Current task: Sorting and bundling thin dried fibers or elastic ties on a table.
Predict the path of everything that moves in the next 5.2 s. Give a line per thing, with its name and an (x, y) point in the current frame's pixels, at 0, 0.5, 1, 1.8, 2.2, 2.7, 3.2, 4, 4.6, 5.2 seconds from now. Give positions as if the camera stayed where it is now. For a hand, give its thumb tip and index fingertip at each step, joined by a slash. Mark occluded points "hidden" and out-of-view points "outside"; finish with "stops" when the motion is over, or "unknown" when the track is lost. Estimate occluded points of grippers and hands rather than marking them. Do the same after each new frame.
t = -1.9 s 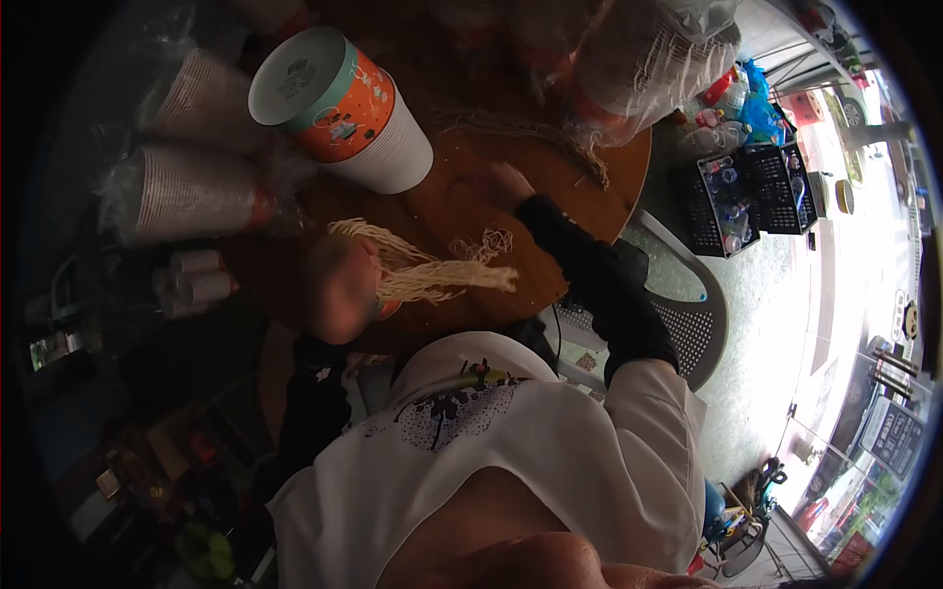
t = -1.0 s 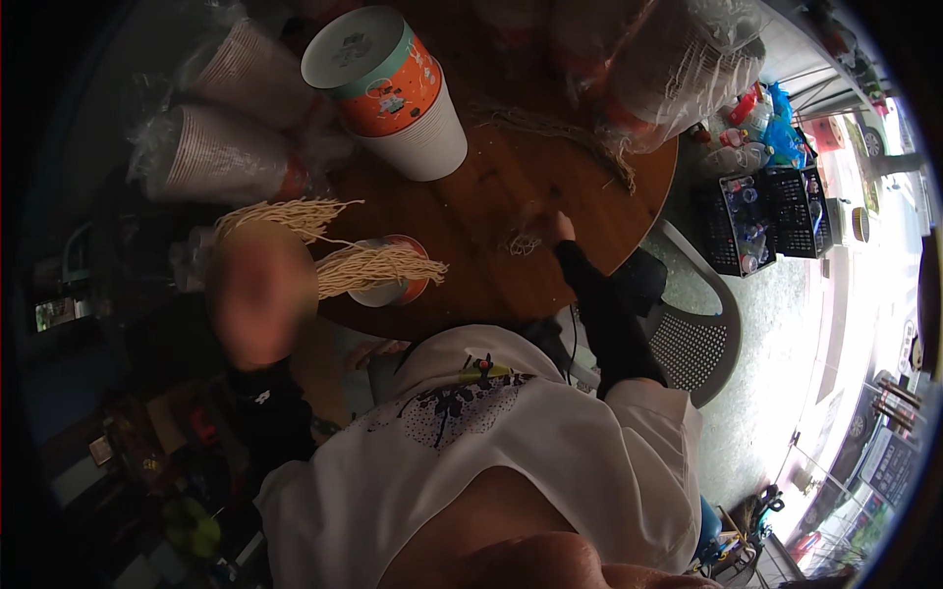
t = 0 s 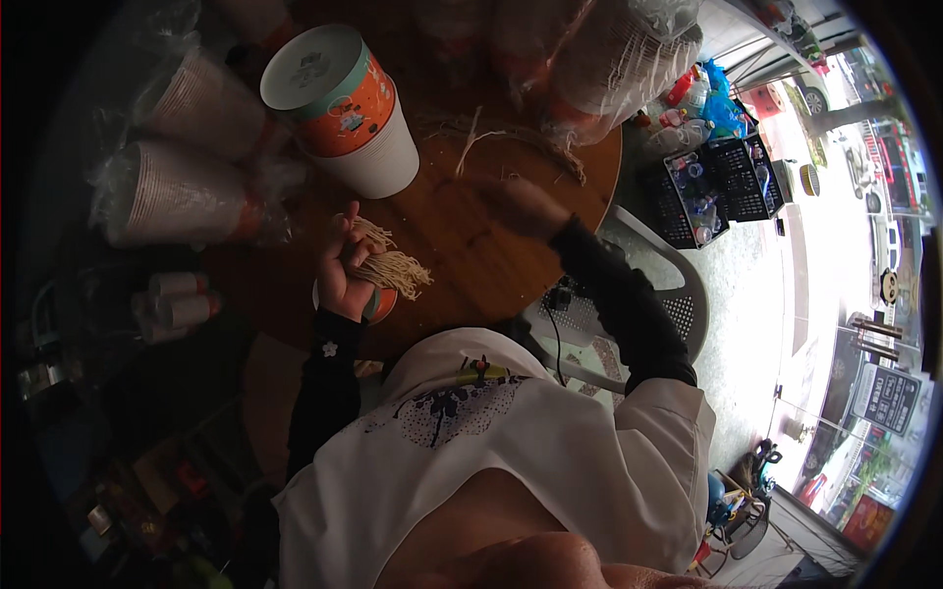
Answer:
large bundle of beige strings: (374, 259) (368, 268) (362, 280) (373, 273) (331, 263) (324, 244) (467, 287) (364, 260) (428, 241) (443, 256)
left hand: (343, 220)/(357, 204) (329, 238)/(339, 228) (345, 257)/(358, 253) (373, 252)/(387, 257) (303, 235)/(315, 237) (305, 212)/(314, 211) (442, 234)/(451, 237) (326, 227)/(335, 221) (426, 221)/(429, 210) (436, 237)/(442, 238)
right hand: (483, 208)/(466, 184) (488, 255)/(489, 254) (430, 240)/(435, 239) (439, 248)/(430, 234) (458, 242)/(454, 245) (560, 182)/(547, 184) (455, 248)/(452, 254) (536, 204)/(537, 205) (528, 204)/(527, 198) (514, 211)/(513, 208)

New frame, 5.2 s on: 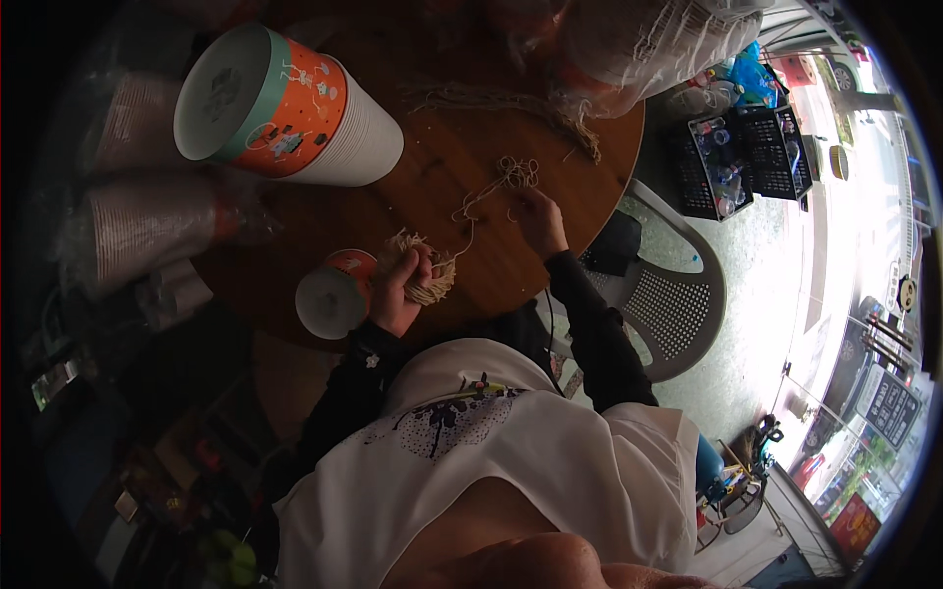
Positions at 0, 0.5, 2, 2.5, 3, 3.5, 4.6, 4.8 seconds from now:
large bundle of beige strings: (424, 271) (373, 287) (443, 252) (389, 251) (299, 282) (437, 281) (357, 271) (377, 282)
small tangle of beige strings: (514, 175) (517, 173) hidden (501, 221) (510, 217) stops
left hand: (415, 250)/(423, 249) (336, 277)/(343, 271) (438, 212)/(446, 209) (349, 207)/(366, 202) (256, 249)/(270, 237) (426, 247)/(439, 245) (316, 256)/(327, 252) (361, 248)/(378, 245)
right hand: (512, 201)/(511, 196) (488, 200)/(490, 190) (479, 234)/(478, 222) (528, 222)/(526, 214) (550, 187)/(547, 188) (455, 279)/(451, 269) (499, 203)/(506, 202) (479, 201)/(483, 199)

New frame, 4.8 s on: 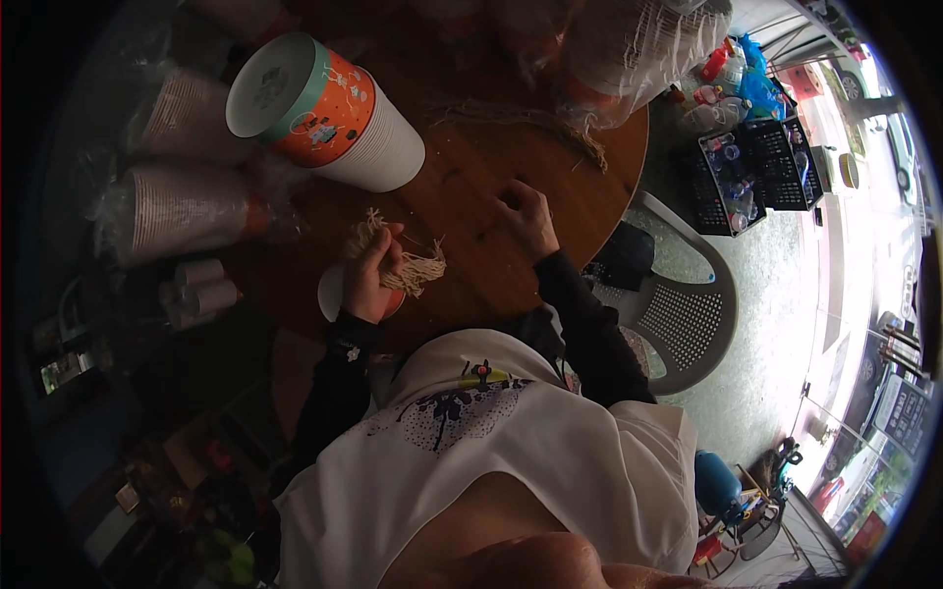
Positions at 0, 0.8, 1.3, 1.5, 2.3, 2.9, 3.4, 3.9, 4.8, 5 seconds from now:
large bundle of beige strings: (398, 261) (402, 253) (362, 253) (260, 238) (412, 238) (381, 255) (329, 270) (271, 279) (410, 250) (388, 241)
small tangle of beige strings: (530, 225) (505, 230) hidden hidden hidden hidden hidden hidden hidden hidden
left hand: (386, 228)/(401, 229) (406, 237)/(414, 244) (301, 230)/(315, 224) (204, 231)/(221, 220) (426, 220)/(432, 222) (342, 236)/(359, 249) (260, 297)/(275, 316) (203, 273)/(220, 274) (414, 216)/(423, 229) (410, 226)/(423, 241)
right hand: (495, 199)/(498, 198) (522, 242)/(522, 233) (546, 238)/(551, 228) (581, 220)/(588, 220) (440, 218)/(436, 213) (492, 207)/(491, 219) (430, 245)/(425, 227) (559, 236)/(553, 239) (437, 235)/(424, 223) (455, 228)/(447, 221)

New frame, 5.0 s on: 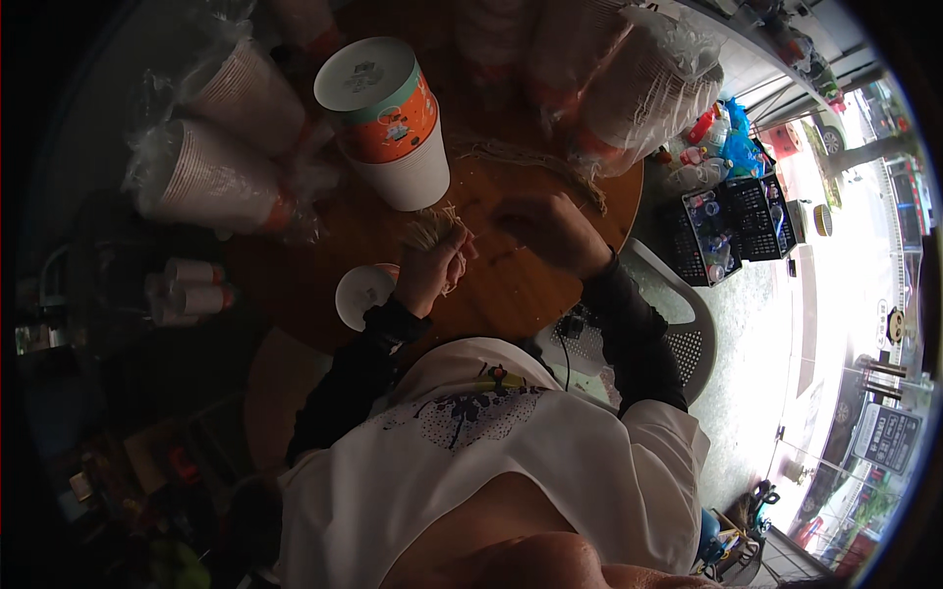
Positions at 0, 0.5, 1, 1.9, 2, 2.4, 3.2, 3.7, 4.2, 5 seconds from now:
large bundle of beige strings: (439, 236) (442, 245) (445, 262) (429, 265) (427, 262) (440, 269) (456, 278) (432, 257) (430, 267) (473, 282)
left hand: (462, 224)/(469, 240) (461, 228)/(469, 241) (443, 230)/(464, 217) (430, 236)/(436, 230) (427, 231)/(436, 224) (439, 237)/(446, 233) (450, 239)/(460, 242) (405, 225)/(418, 228) (419, 233)/(432, 236) (465, 270)/(475, 283)
right hand: (506, 226)/(499, 221) (480, 220)/(479, 210) (479, 261)/(473, 240) (478, 263)/(470, 264) (482, 261)/(473, 266) (501, 228)/(490, 215) (492, 247)/(493, 238) (535, 242)/(530, 243) (567, 233)/(559, 236) (524, 187)/(524, 182)

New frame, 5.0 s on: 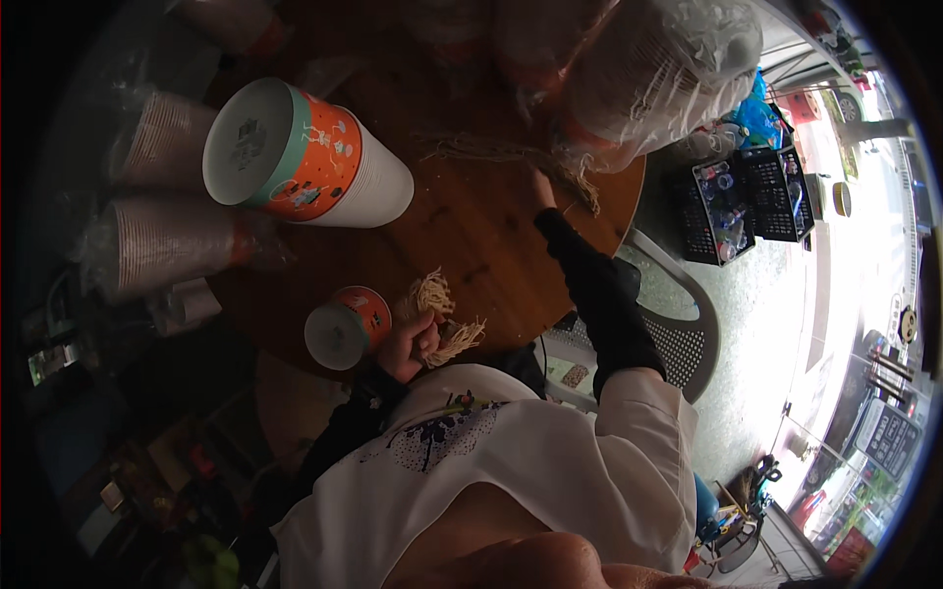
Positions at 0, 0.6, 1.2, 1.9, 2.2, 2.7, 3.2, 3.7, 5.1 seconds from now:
large bundle of beige strings: (439, 321) (422, 321) (431, 324) (422, 331) (406, 288) (411, 339) (366, 294) (366, 319) (340, 309)
thin bundle of beige strings: (516, 152) (525, 169) (487, 224) (482, 246) (439, 356) hidden hidden hidden hidden
left hand: (430, 309)/(443, 321) (406, 309)/(417, 312) (409, 308)/(419, 308) (413, 307)/(424, 308) (438, 310)/(446, 283) (410, 311)/(414, 304) (379, 295)/(385, 293) (327, 284)/(332, 276) (310, 283)/(326, 277)
right hand: (510, 184)/(511, 177) (474, 179)/(481, 167) (510, 226)/(515, 202) (514, 237)/(509, 236) (473, 276)/(475, 268) (444, 270)/(446, 249) (428, 295)/(424, 285) (469, 263)/(468, 246) (524, 294)/(523, 283)

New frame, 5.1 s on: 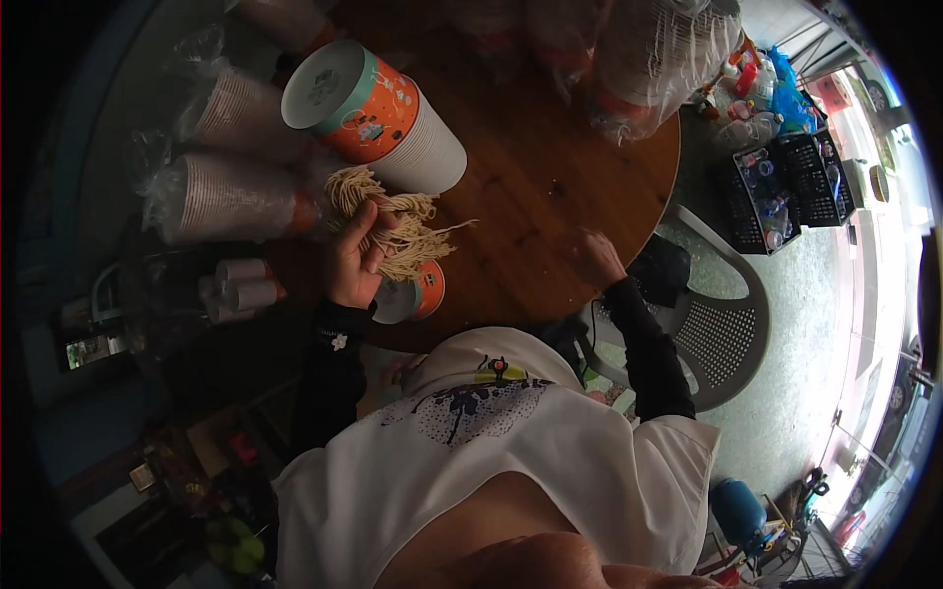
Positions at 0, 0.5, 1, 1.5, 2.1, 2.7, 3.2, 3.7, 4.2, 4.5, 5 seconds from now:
large bundle of beige strings: (389, 228) (423, 249) (429, 251) (446, 261) (439, 263) (459, 254) (474, 269) (462, 260) (446, 265) (450, 260) (467, 244)
left hand: (363, 202)/(378, 200) (405, 230)/(414, 223) (399, 230)/(416, 244) (449, 256)/(454, 255) (440, 262)/(441, 266) (461, 239)/(466, 237) (494, 290)/(497, 285) (458, 225)/(464, 223) (427, 232)/(437, 218) (438, 223)/(456, 215) (497, 263)/(497, 249)
right hand: (566, 245)/(564, 235) (464, 248)/(454, 240) (512, 247)/(508, 258) (482, 226)/(481, 220) (751, 177)/(744, 183) (496, 224)/(491, 235) (484, 230)/(484, 239) (464, 290)/(456, 278) (485, 316)/(481, 303) (491, 290)/(484, 272) (485, 241)/(489, 237)

